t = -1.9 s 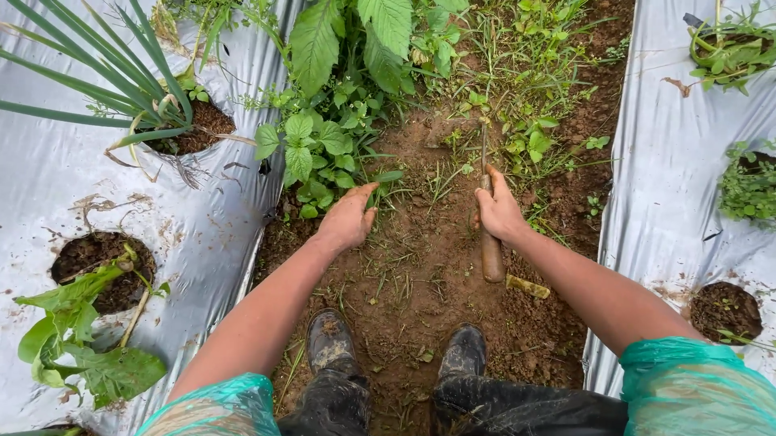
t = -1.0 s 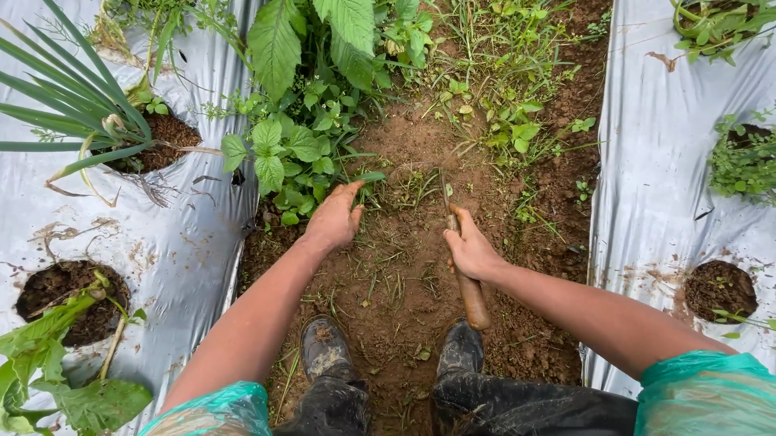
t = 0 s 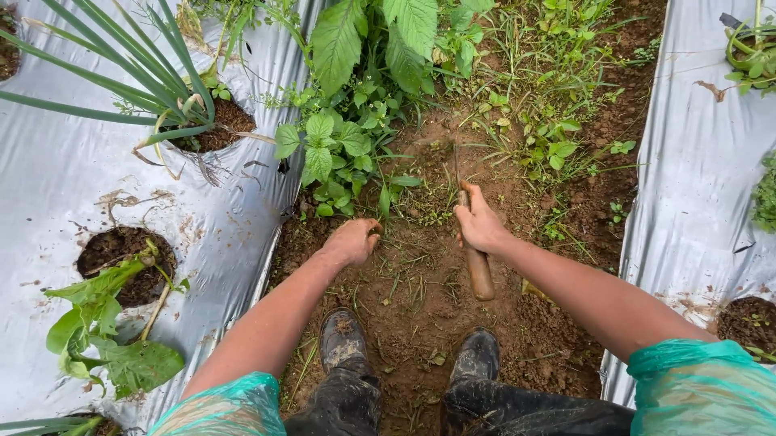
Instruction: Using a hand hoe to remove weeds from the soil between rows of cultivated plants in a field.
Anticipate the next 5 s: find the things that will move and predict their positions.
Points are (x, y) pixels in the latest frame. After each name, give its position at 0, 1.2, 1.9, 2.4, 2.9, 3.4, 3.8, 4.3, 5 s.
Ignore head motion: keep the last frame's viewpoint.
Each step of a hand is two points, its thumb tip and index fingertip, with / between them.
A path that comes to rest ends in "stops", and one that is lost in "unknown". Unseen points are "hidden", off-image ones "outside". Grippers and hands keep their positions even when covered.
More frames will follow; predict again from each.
hand hoe with wooden handle: (466, 208) (448, 230) (497, 224) (486, 225) (488, 198) (486, 194) (488, 217) (493, 231) (490, 245)
left hand: (377, 239)/(381, 237) (339, 227)/(345, 226) (355, 230)/(361, 227) (359, 233)/(366, 230) (368, 242)/(378, 237) (378, 251)/(383, 243) (370, 242)/(376, 237) (365, 234)/(370, 232) (365, 231)/(376, 232)
right hand: (460, 211)/(463, 193) (445, 242)/(434, 223) (495, 231)/(480, 214) (485, 233)/(472, 218) (484, 203)/(477, 180) (482, 203)/(476, 179) (484, 225)/(471, 206) (489, 238)/(475, 221) (492, 258)/(475, 246)

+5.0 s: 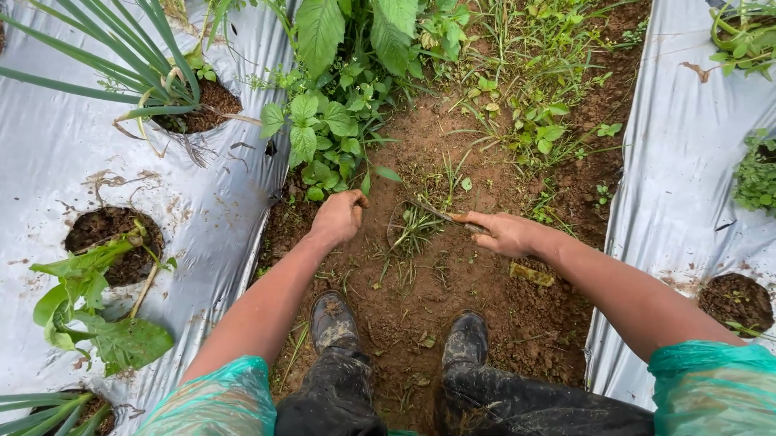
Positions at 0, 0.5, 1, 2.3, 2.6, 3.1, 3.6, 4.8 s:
hand hoe with wooden handle: (475, 228) (480, 185) (495, 221) (461, 228) (477, 241) (489, 227) (484, 223) (466, 199)
left hand: (354, 215)/(365, 217) (360, 212)/(371, 215) (358, 211)/(370, 213) (362, 206)/(375, 206) (360, 203)/(373, 202) (362, 206)/(376, 205) (365, 207)/(378, 204) (372, 236)/(381, 224)
right hand: (478, 240)/(461, 229) (473, 193)/(468, 169) (489, 228)/(479, 208) (460, 238)/(446, 221) (474, 246)/(459, 238) (483, 234)/(470, 225) (483, 233)/(470, 222) (461, 199)/(458, 184)

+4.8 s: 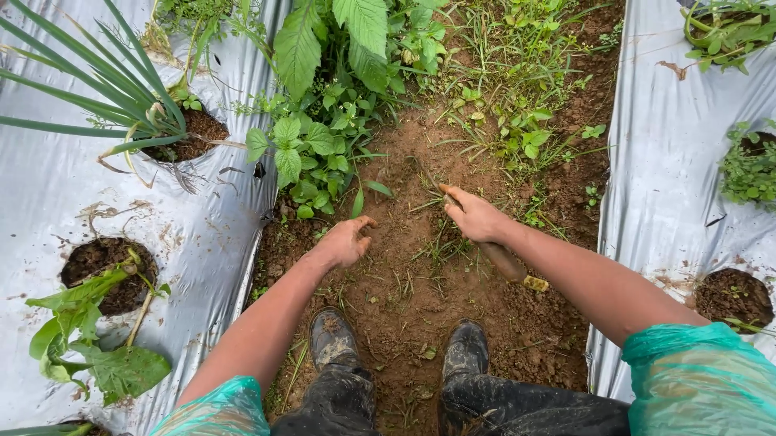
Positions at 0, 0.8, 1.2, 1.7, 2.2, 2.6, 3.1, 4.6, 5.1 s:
hand hoe with wooden handle: (455, 206) (475, 207) (450, 207) (444, 221) (406, 222) (394, 228) (381, 227) (379, 230) (402, 206)
small knife with yellowish handle: (533, 283) hidden hidden hidden hidden (516, 257) (474, 214) (485, 174) (497, 208)
left hand: (365, 248)/(373, 235) (359, 216)/(363, 209) (446, 222)/(434, 217) (462, 246)/(442, 208) (402, 255)/(406, 215) (382, 248)/(390, 231) (364, 226)/(370, 231) (360, 230)/(370, 235) (407, 223)/(398, 220)
right hand: (449, 206)/(447, 191) (470, 213)/(468, 193) (450, 200)/(447, 190) (448, 216)/(445, 202) (504, 284)/(517, 275) (529, 264)/(543, 271) (487, 218)/(479, 212) (493, 188)/(497, 188) (444, 214)/(441, 209)

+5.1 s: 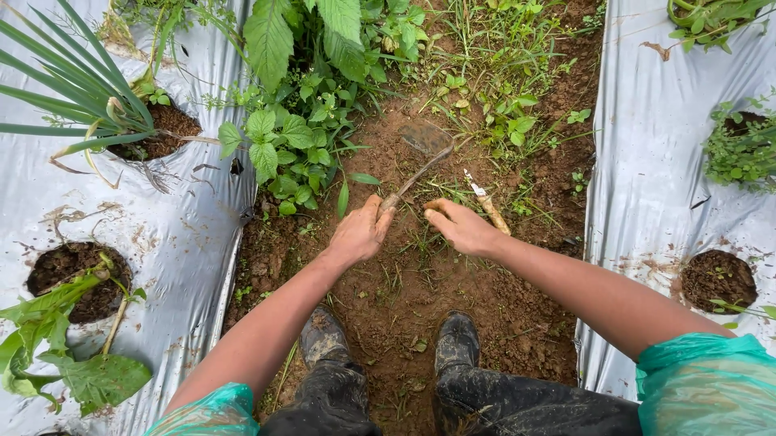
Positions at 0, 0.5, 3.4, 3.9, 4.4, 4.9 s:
hand hoe with wooden handle: (388, 203) (408, 203) (410, 99) (414, 87) (397, 117) (387, 144)
left hand: (394, 220)/(386, 218) (418, 230)/(408, 203) unknown
right hand: (432, 210)/(429, 205) (405, 202)/(406, 196) (402, 80)/(405, 77) (406, 71)/(411, 66) (388, 105)/(385, 103) (378, 135)/(380, 129)

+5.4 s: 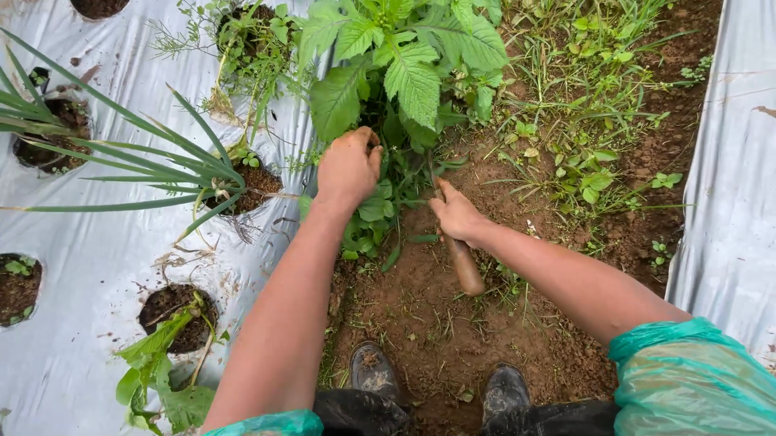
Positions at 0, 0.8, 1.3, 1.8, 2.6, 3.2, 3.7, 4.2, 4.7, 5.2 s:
hand hoe with wooden handle: (443, 206) (469, 204) (480, 216) (462, 196) (455, 183) (453, 200) (456, 195) (460, 193) (458, 198) (455, 203)
leafy green weed: (367, 212) (367, 212) (367, 212) (367, 212) (367, 212) (358, 220) (354, 215) (354, 215) (364, 236) (381, 267)
left hand: (376, 151)/(374, 149) (352, 154)/(355, 158) (350, 164)/(350, 168) (347, 184)/(344, 181) (340, 184)/(340, 184) (356, 214)/(341, 207) (333, 176)/(328, 185) (335, 184)/(334, 191) (360, 220)/(345, 222) (375, 251)/(363, 254)
right hand: (435, 199)/(440, 185) (450, 208)/(460, 190) (454, 227)/(468, 202) (442, 196)/(451, 175) (442, 181)/(454, 164) (440, 202)/(449, 188) (443, 193)/(452, 179) (448, 189)/(459, 176) (446, 190)/(454, 176) (445, 197)/(452, 183)

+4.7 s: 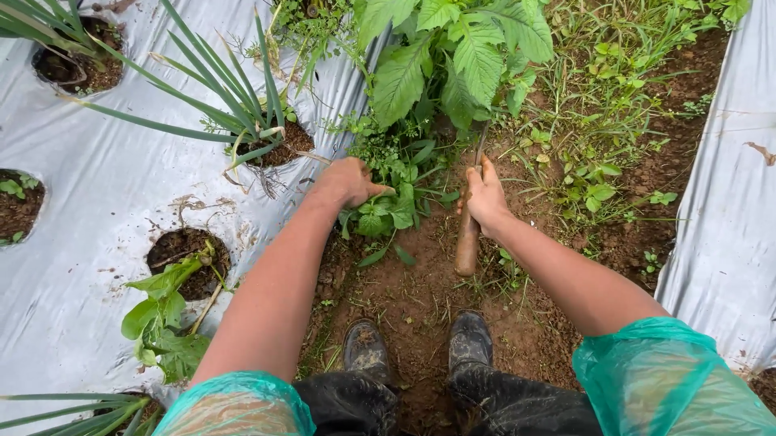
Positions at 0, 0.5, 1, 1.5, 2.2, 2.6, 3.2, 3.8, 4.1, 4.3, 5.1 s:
hand hoe with wooden handle: (474, 188) (471, 192) (463, 203) (466, 207) (494, 217) (474, 236) stops
small knife with yellowish handle: (533, 229) (533, 229) (533, 229) (533, 229) (533, 229) (540, 227) (524, 215) (503, 199) (437, 200) (412, 201) (390, 177)
leafy green weed: (383, 208) (390, 245) (403, 250) (405, 246) (430, 231) (446, 218) (425, 223) (405, 227) (413, 233) (425, 233) (430, 245)
left hand: (384, 192)/(366, 193) (387, 228)/(374, 231) (395, 239)/(395, 240) (396, 239)/(396, 240) (418, 224)/(419, 229) (473, 230)/(446, 231) (447, 232)/(430, 235) (373, 243)/(376, 238) (376, 212)/(375, 222) (392, 208)/(388, 216) (396, 216)/(395, 219)
right hand: (470, 175)/(477, 164) (469, 181)/(473, 171) (455, 193)/(460, 183) (460, 197)/(464, 185) (501, 213)/(501, 199) (526, 251)/(533, 235) (542, 262)/(556, 252) (499, 218)/(509, 201) (451, 211)/(454, 198) (432, 210)/(423, 194) (398, 191)/(398, 198)

